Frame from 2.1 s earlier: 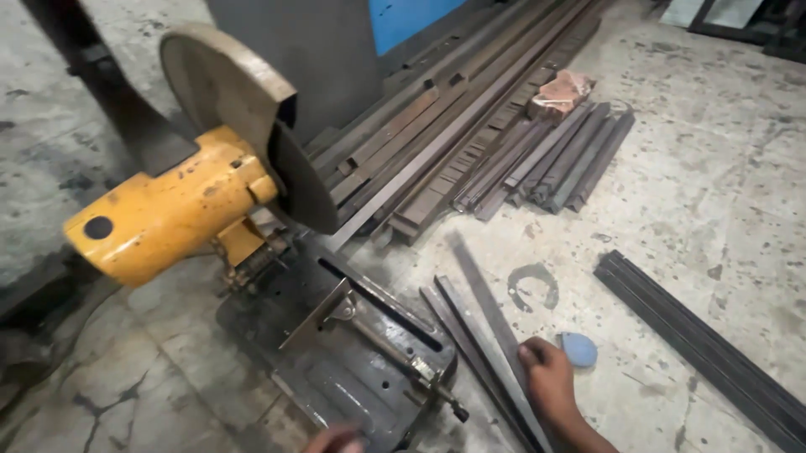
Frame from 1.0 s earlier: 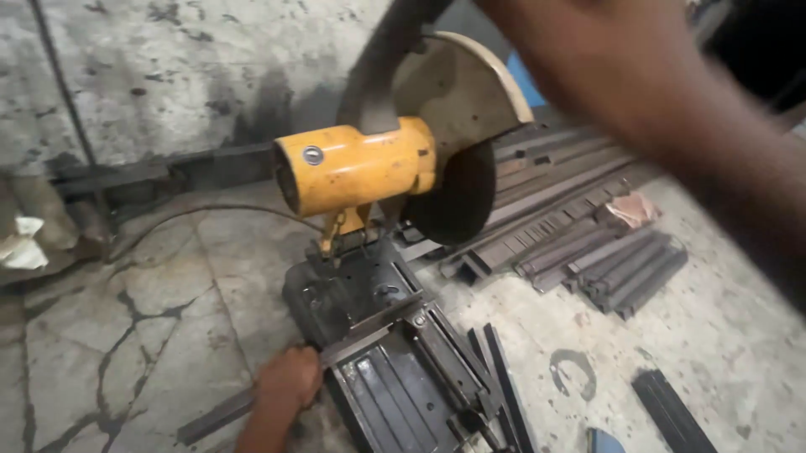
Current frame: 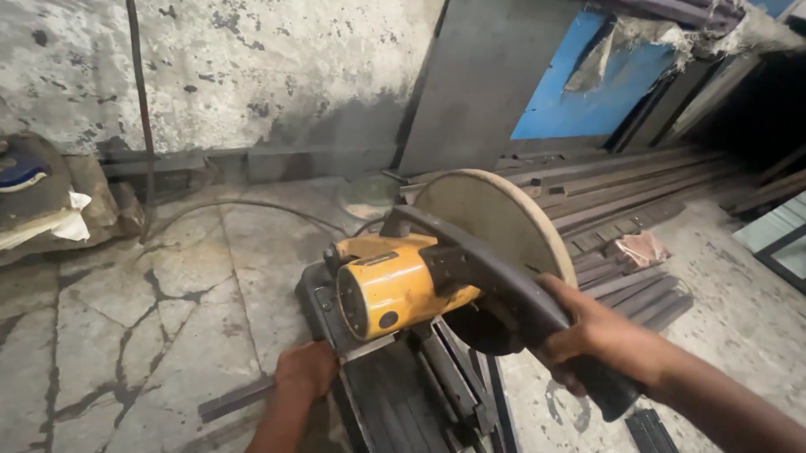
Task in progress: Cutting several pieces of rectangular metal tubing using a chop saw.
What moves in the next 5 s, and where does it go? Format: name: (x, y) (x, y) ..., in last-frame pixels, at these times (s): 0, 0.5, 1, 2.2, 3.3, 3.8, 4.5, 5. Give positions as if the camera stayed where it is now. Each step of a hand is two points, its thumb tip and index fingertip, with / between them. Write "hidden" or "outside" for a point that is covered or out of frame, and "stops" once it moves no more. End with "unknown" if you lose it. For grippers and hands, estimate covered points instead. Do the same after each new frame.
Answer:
yellow chop saw head: (451, 271) (449, 276) (446, 277) (443, 280) (444, 267) (463, 199) stops
metal vise screw with handle: (476, 434) (476, 434) (476, 434) (476, 434) (476, 434) (476, 434) (469, 449) (457, 450)
left hand: (335, 363)/(324, 365) (345, 362)/(325, 362) (344, 362)/(325, 362) (335, 364)/(322, 365) (325, 379)/(321, 365) (341, 364)/(321, 364) (331, 364)/(317, 366) (326, 372)/(312, 371)
right hand: (544, 358)/(524, 293) (534, 370)/(532, 301) (533, 369)/(535, 299) (528, 377)/(523, 306) (537, 337)/(526, 294) unknown

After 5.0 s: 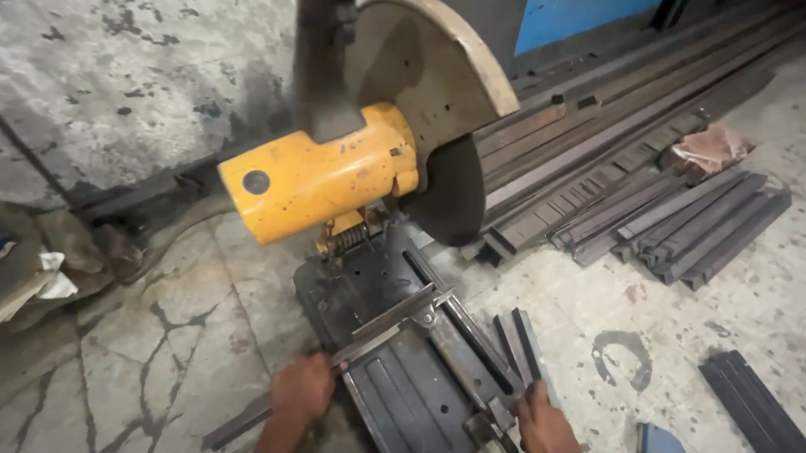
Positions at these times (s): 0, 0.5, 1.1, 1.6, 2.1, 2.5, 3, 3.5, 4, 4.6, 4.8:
dark steel bar: (330, 365) (328, 374) (311, 361) (318, 376) (312, 374) (308, 372) (304, 379) (301, 383) (305, 377) stops
yellow chop saw head: (380, 151) (380, 151) (353, 154) (393, 266) (396, 270) (391, 273) (393, 281) (401, 281) stops
metal vise screw with handle: (496, 428) (498, 438) outside stops
left hand: (330, 376)/(318, 376) (336, 380)/(320, 383) (327, 366)/(313, 364) (322, 378)/(315, 370) (325, 369)/(313, 371) (321, 363)/(312, 370) (324, 372)/(310, 367) (319, 369)/(310, 365) (323, 365)/(312, 361) (321, 358)/(305, 350) (316, 355)/(301, 349)
right hand: (524, 419)/(515, 395) (525, 404)/(545, 379) (371, 70)/(366, 13) (478, 402)/(461, 305) (488, 398)/(475, 312) (484, 403)/(469, 316) (463, 414)/(467, 323) (491, 417)/(474, 333) (497, 414)/(481, 322) (486, 419)/(469, 337) (476, 418)/(464, 331)

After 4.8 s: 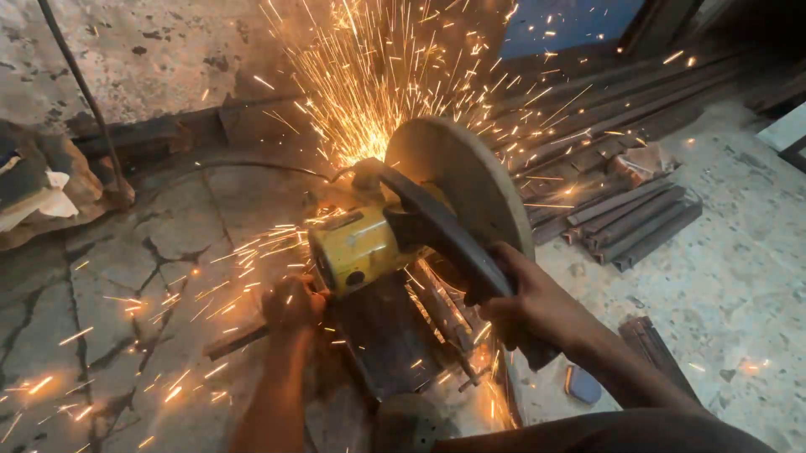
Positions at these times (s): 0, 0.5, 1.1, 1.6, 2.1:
yellow chop saw head: (408, 228) (407, 230) (409, 232) (405, 208) (410, 140)
left hand: (323, 286)/(309, 281) (328, 289)/(313, 292) (319, 292)/(314, 284) (321, 292)/(312, 282) (333, 293)/(310, 297)
right hand: (481, 309)/(471, 256) (481, 313)/(468, 265) (484, 312)/(472, 264) (510, 278)/(500, 242) (469, 365)/(478, 376)

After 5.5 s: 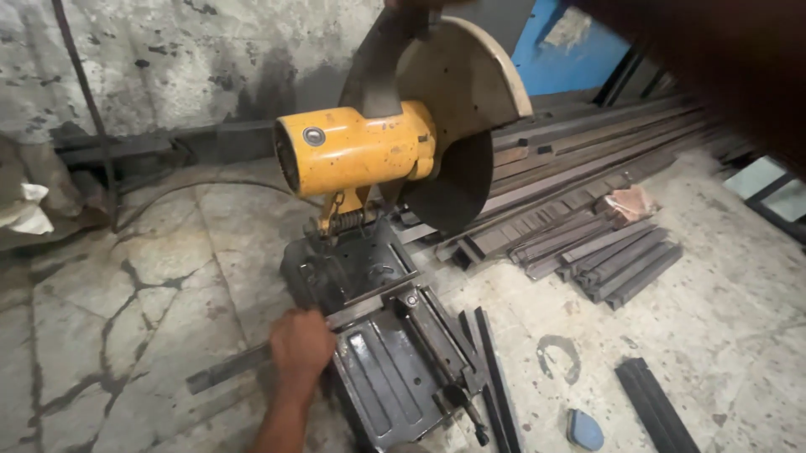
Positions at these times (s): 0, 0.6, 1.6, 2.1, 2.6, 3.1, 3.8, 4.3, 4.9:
yellow chop saw head: hidden (426, 228) (425, 242) (424, 247) (424, 236) (423, 244) (421, 240) (421, 252) (423, 256)

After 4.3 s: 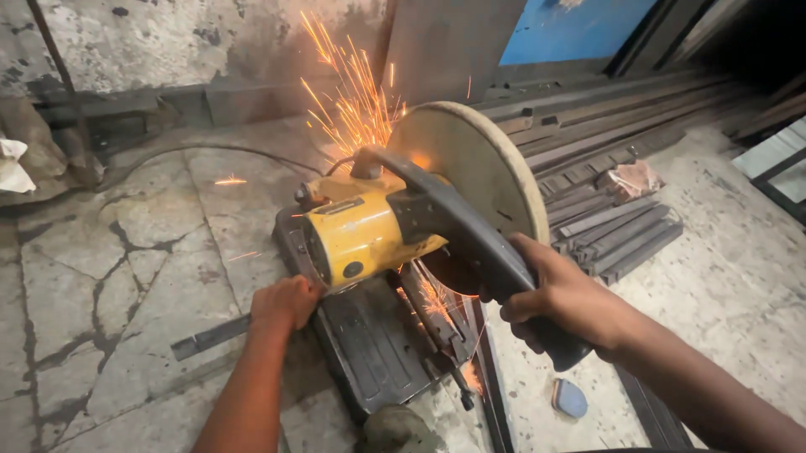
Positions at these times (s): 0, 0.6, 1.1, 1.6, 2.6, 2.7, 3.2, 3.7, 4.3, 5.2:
yellow chop saw head: (416, 216) (420, 221) (423, 226) (425, 226) (430, 226) (428, 224) (429, 226) (434, 230) (437, 232) (443, 229)
left hand: (316, 284)/(305, 292) (321, 289)/(304, 290) (321, 290)/(304, 293) (317, 290)/(304, 291) (317, 293)/(311, 292) (318, 292)/(312, 293) (316, 285)/(311, 290) (313, 281)/(307, 291) (330, 285)/(314, 291) (332, 295)/(312, 298)
right hand: (501, 308)/(493, 252) (504, 312)/(488, 271) (511, 325)/(494, 264) (511, 325)/(495, 268) (514, 324)/(500, 274) (514, 326)/(502, 280) (515, 327)/(516, 266) (519, 336)/(511, 280) (526, 346)/(521, 284) (530, 342)/(525, 277)

